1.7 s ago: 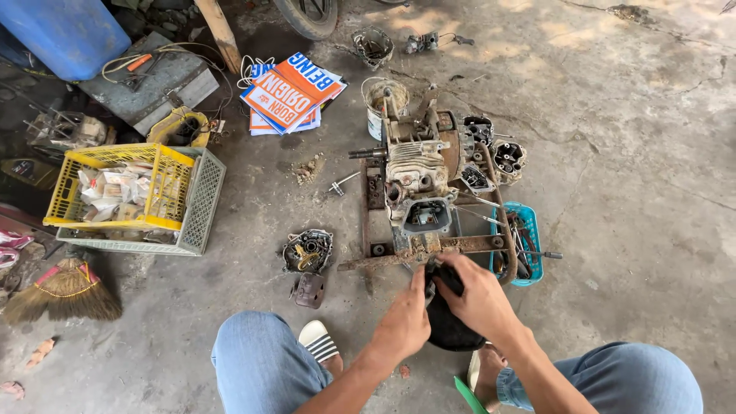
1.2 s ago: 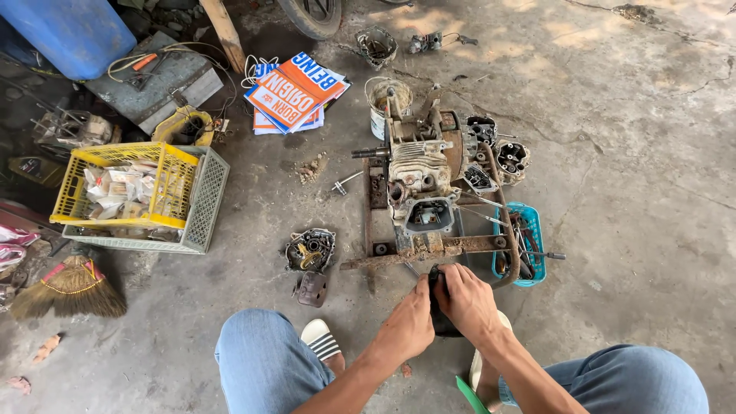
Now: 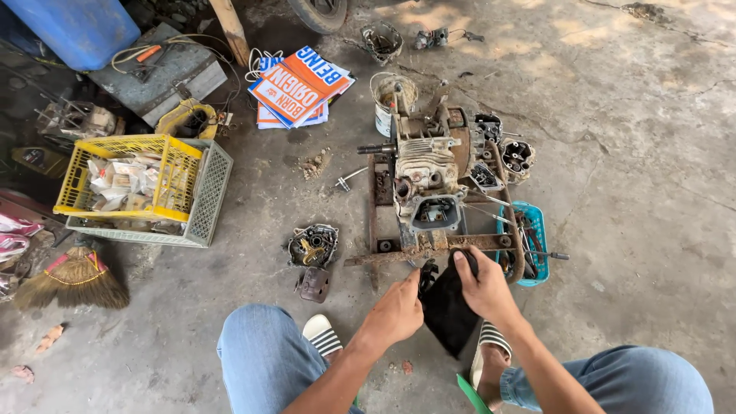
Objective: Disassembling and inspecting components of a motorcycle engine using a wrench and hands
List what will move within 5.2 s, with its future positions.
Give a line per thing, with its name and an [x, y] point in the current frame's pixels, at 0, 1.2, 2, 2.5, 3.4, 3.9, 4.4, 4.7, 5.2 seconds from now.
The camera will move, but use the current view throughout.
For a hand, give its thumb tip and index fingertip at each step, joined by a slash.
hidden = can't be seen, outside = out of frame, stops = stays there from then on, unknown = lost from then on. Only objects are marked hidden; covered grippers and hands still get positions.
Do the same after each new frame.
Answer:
black cleaning rag: [450, 309] [446, 305] [477, 310] [429, 314] [426, 322] [425, 306] [426, 320] [429, 312] [446, 307]
small black engine part: [427, 275] hidden [430, 274] [410, 265] [420, 273] [416, 271] [405, 283] [411, 278] [414, 264]
left hand: [410, 300]/[419, 273] [430, 304]/[430, 273] [403, 297]/[416, 267] [416, 261]/[412, 251] [416, 254]/[421, 269] [411, 251]/[420, 262] [392, 251]/[402, 274] [400, 256]/[406, 269] [427, 272]/[402, 274]
right hand: [458, 259]/[457, 262] [452, 260]/[450, 262] [475, 253]/[463, 263] [435, 292]/[429, 282] [413, 321]/[426, 293] [412, 319]/[427, 277] [421, 305]/[433, 276] [430, 284]/[439, 273] [451, 268]/[454, 252]

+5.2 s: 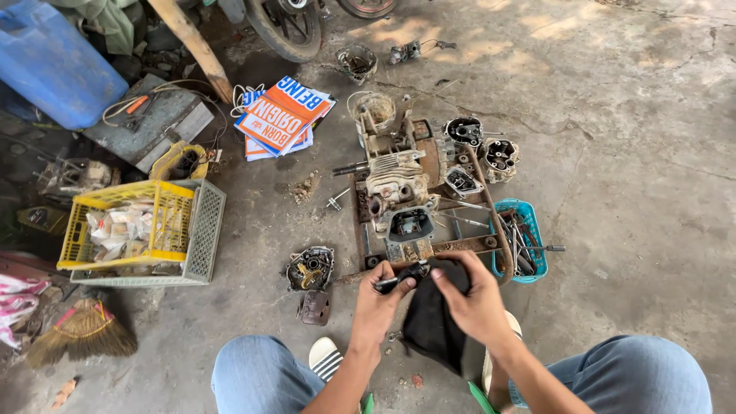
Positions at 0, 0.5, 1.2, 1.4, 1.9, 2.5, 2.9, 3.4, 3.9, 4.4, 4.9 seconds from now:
black cleaning rag: [435, 317] [429, 313] [430, 319] [426, 314] [439, 317] [436, 325] [438, 325] [438, 318] [434, 310] [439, 293] [445, 296]
small black engine part: [401, 277] [404, 286] [403, 286] [406, 290] [391, 279] [416, 283] [420, 281] [416, 280] [420, 284] [402, 284] [394, 279]
left hand: [414, 283]/[390, 288] [422, 287]/[418, 268] [414, 286]/[416, 264] [416, 289]/[417, 269] [402, 279]/[400, 257] [419, 300]/[417, 267] [416, 309]/[419, 269] [417, 304]/[416, 267] [416, 313]/[418, 271] [409, 289]/[410, 263] [390, 271]/[402, 256]
right hand: [436, 278]/[437, 261] [426, 280]/[429, 273] [433, 279]/[442, 262] [426, 282]/[429, 268] [437, 269]/[439, 269] [427, 292]/[422, 272] [431, 285]/[426, 275] [434, 288]/[432, 271] [426, 291]/[425, 274] [434, 285]/[439, 261] [442, 273]/[455, 250]

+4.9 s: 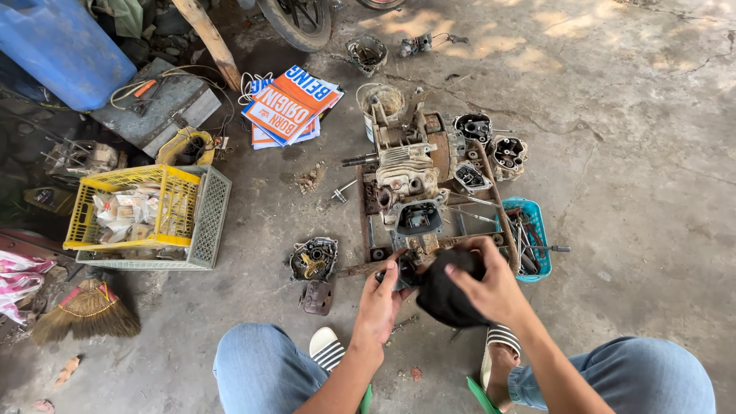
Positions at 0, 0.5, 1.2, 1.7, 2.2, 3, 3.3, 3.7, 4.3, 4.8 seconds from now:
black cleaning rag: [451, 292] [426, 321] [437, 323] [462, 311] [444, 319] [438, 311] [435, 312] [441, 310] [432, 313] [445, 312]
small black engine part: [399, 274] [377, 254] [416, 270] [416, 274] [427, 279] [425, 275] [424, 275] [415, 273] [406, 263] [420, 277]
left hand: [396, 266]/[408, 251] [374, 255]/[375, 232] [419, 289]/[414, 256] [414, 293]/[414, 258] [428, 297]/[421, 258] [427, 297]/[419, 257] [423, 296]/[418, 261] [404, 280]/[404, 243] [405, 265]/[415, 247] [425, 280]/[429, 271]
right hand: [448, 269]/[462, 247] [429, 293]/[433, 281] [428, 281]/[430, 264] [448, 283]/[452, 266] [436, 291]/[436, 280] [431, 285]/[433, 270] [433, 295]/[433, 275] [435, 294]/[442, 260] [420, 304]/[421, 283] [436, 288]/[432, 260]

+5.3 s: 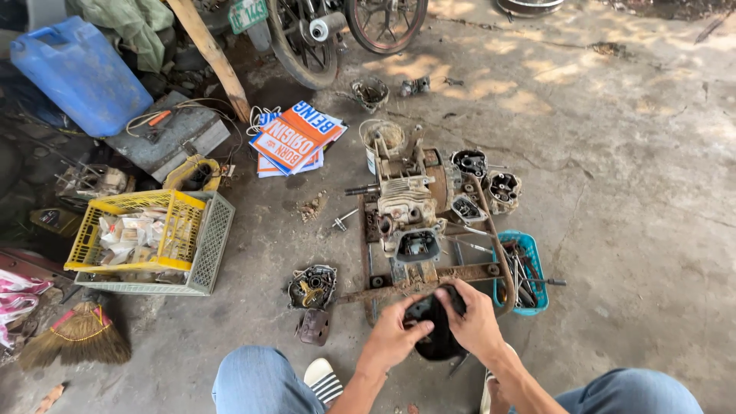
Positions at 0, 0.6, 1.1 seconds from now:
black cleaning rag: [437, 327] [443, 349] [453, 309]
right hand: [440, 297]/[443, 289] [436, 292]/[445, 307] [451, 297]/[457, 273]

